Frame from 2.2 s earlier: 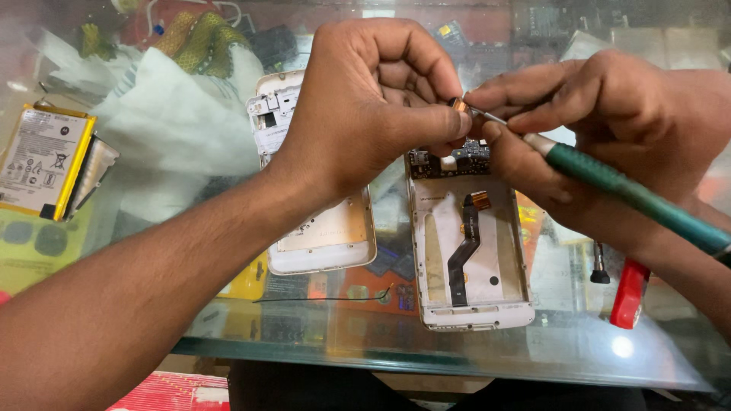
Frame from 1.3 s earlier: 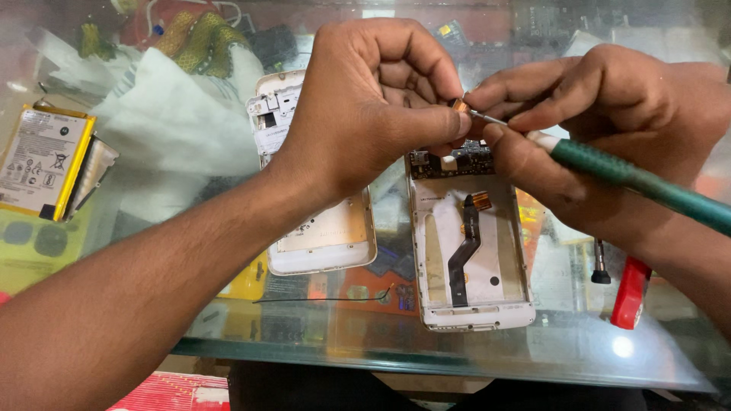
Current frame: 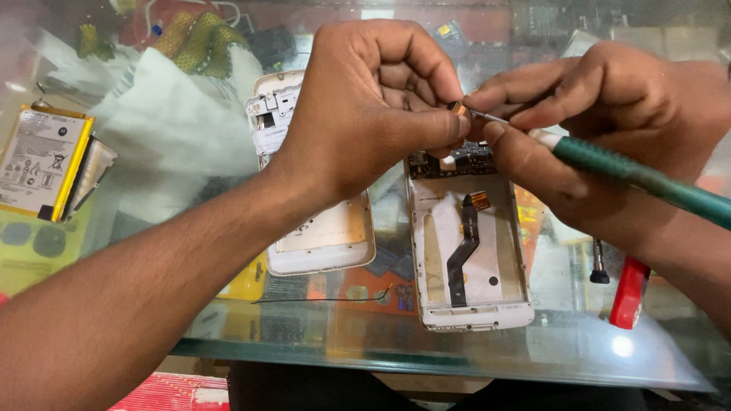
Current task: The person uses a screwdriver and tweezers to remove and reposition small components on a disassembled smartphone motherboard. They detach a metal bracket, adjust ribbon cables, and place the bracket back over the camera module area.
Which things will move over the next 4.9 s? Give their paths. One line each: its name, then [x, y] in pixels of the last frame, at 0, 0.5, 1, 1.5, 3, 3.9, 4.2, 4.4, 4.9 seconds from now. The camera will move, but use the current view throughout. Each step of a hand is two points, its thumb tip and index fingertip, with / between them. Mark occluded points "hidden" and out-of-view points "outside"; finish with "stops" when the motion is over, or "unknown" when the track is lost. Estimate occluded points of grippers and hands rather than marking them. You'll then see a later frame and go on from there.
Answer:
green-handled screwdriver with white collar: [619, 168] [648, 148] [645, 131] [593, 143] [555, 159] stops
small component with orange ribbon cable: [459, 108] [458, 102] [468, 108] hidden [441, 123] stops
left hand: [463, 117]/[448, 98] [461, 107]/[446, 94] [472, 116]/[461, 105] [426, 101]/[447, 102] [421, 125]/[424, 121] [432, 117]/[440, 111] [432, 117]/[444, 107] [436, 110]/[449, 105] [431, 105]/[441, 101]
right hand: [503, 127]/[534, 121] [526, 83]/[545, 77] [499, 93]/[556, 88] [500, 106]/[537, 106] [490, 132]/[522, 130] stops

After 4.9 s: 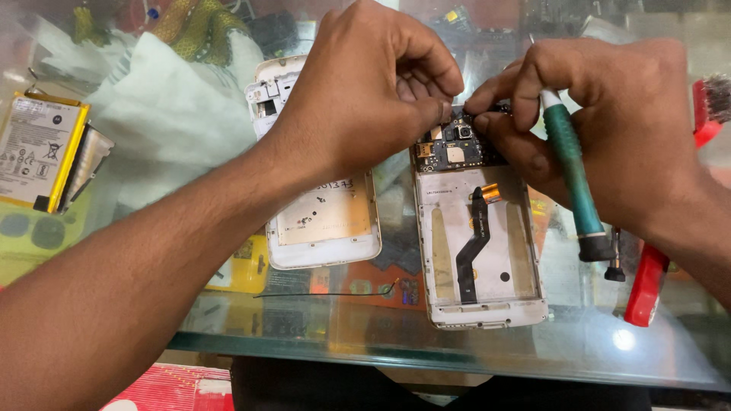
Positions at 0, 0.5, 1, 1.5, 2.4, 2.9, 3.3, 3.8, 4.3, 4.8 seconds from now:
green-handled screwdriver with white collar: [568, 153] [568, 153] [568, 152] [564, 151] [584, 119] [596, 100] [594, 106] [590, 102] stops
left hand: [439, 93]/[449, 89] [440, 96]/[447, 89] [439, 94]/[449, 89] [440, 112]/[444, 110] [444, 103]/[448, 90] [447, 103]/[448, 88] [444, 98]/[449, 84] [451, 105]/[457, 96] [441, 106]/[458, 99] [440, 107]/[456, 100]
right hand: [501, 126]/[532, 119] [500, 125]/[535, 121] [499, 121]/[533, 119] [493, 122]/[529, 123] [513, 102]/[535, 96] [490, 117]/[496, 107] [498, 117]/[496, 103] [497, 110]/[502, 105] [500, 107]/[507, 106] [497, 113]/[502, 108]

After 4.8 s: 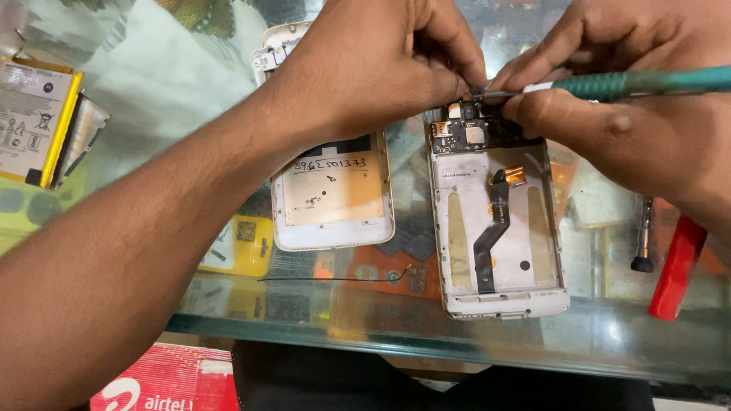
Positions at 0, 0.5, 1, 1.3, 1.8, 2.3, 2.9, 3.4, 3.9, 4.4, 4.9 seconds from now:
green-handled screwdriver with white collar: [619, 85] [615, 91] [607, 95] [609, 97] [615, 90] [612, 94] [619, 92] [615, 95] [623, 92] [644, 79] [711, 16]
small component with orange ribbon cable: [476, 92] [469, 94] [467, 96] [470, 96] [470, 97] [475, 96] [475, 94] [469, 89] [467, 94] [465, 91] [457, 93]
left hand: [456, 84]/[475, 77] [455, 84]/[473, 80] [442, 76]/[467, 79] [438, 77]/[451, 78] [460, 85]/[450, 82] [458, 88]/[446, 88] [458, 87]/[448, 84] [444, 76]/[451, 70] [452, 72]/[451, 74] [440, 69]/[443, 74] [442, 90]/[449, 80]
right hand: [518, 92]/[524, 87] [514, 104]/[527, 96] [514, 101]/[528, 100] [512, 102]/[525, 97] [516, 99]/[530, 93] [515, 97]/[527, 98] [520, 96]/[532, 91] [518, 98]/[527, 96] [526, 103]/[540, 94] [542, 79]/[549, 76] [620, 37]/[598, 43]

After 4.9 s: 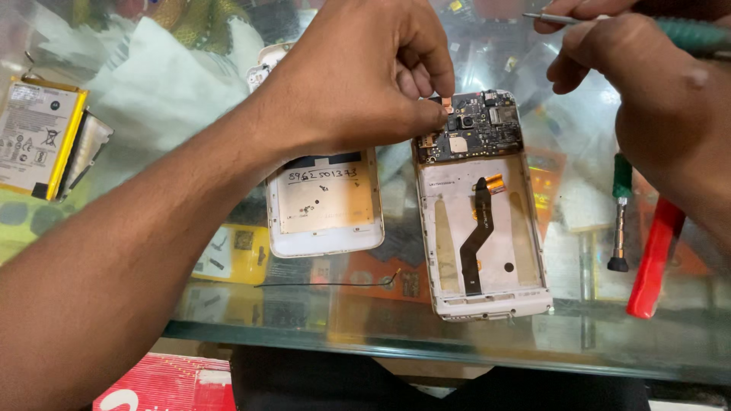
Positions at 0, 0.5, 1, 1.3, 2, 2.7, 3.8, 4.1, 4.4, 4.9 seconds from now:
green-handled screwdriver with white collar: [674, 32] [671, 38] [662, 45] [659, 44] [655, 45] [656, 42] outside outside [720, 12] [716, 15]
left hand: [429, 103]/[435, 92] [436, 148]/[433, 101] [433, 143]/[428, 102] [434, 160]/[436, 92] [434, 157]/[443, 107] [432, 153]/[428, 107] outside outside outside outside
right hand: [594, 51]/[573, 57] [581, 29]/[565, 18] [575, 28]/[558, 32] [576, 33]/[560, 32] [567, 33]/[553, 37] [572, 31]/[560, 35] outside/[598, 24] outside/[595, 27] outside/[594, 25] [627, 2]/[589, 18]

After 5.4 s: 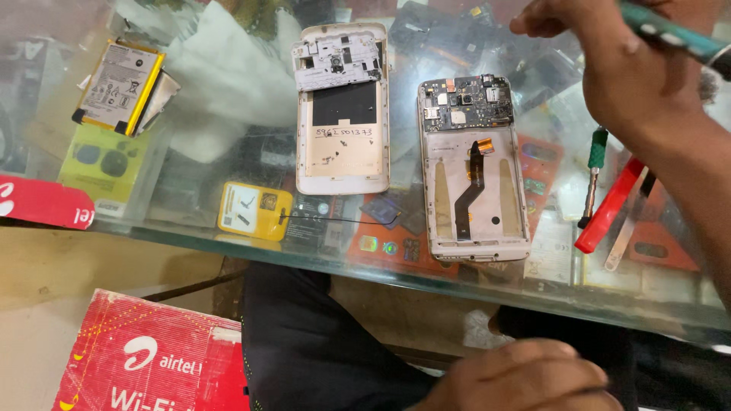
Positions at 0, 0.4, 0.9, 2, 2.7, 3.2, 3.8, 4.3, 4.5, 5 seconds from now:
green-handled screwdriver with white collar: [657, 27] [581, 63] [572, 71] [562, 71] [553, 77] [552, 77] [645, 7] [621, 46] [608, 55] [592, 73]
white motherboard cover with camera lens: [336, 62] [336, 62] [336, 62] [340, 59] [335, 87] [420, 115] [490, 7] [472, 61] [472, 76] [472, 74]
right hand: [552, 15]/[535, 32] [499, 90]/[504, 67] [490, 102]/[493, 72] [495, 98]/[496, 72] [492, 98]/[483, 70] [495, 98]/[484, 69] [532, 60]/[537, 3] [510, 97]/[535, 43] [510, 112]/[534, 58] [509, 106]/[534, 48]

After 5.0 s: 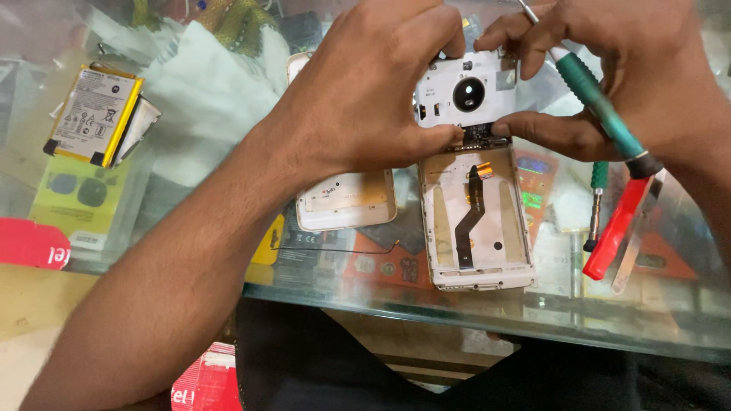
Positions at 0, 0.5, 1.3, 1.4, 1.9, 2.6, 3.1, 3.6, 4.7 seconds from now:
green-handled screwdriver with white collar: [589, 90] [607, 81] [661, 31] [659, 32] [658, 37] [651, 46] [630, 74] [637, 65] [627, 69]
white motherboard cover with camera lens: [466, 91] [473, 79] [485, 57] [484, 57] [482, 58] [478, 59] [476, 61] [488, 13] [475, 15]
left hand: [442, 119]/[435, 60] [455, 105]/[449, 44] [444, 83]/[450, 70] [441, 83]/[446, 71] [441, 72]/[449, 67] [441, 63]/[464, 45] [457, 27]/[477, 20] [457, 62]/outside [462, 54]/outside
right hand: [505, 123]/[529, 66] [517, 104]/[545, 66] [537, 34]/[538, 44] [536, 36]/[537, 45] [537, 39]/[537, 50] [536, 55]/[533, 60] [515, 87]/[519, 85] [522, 55]/[522, 63] [515, 47]/[517, 50]

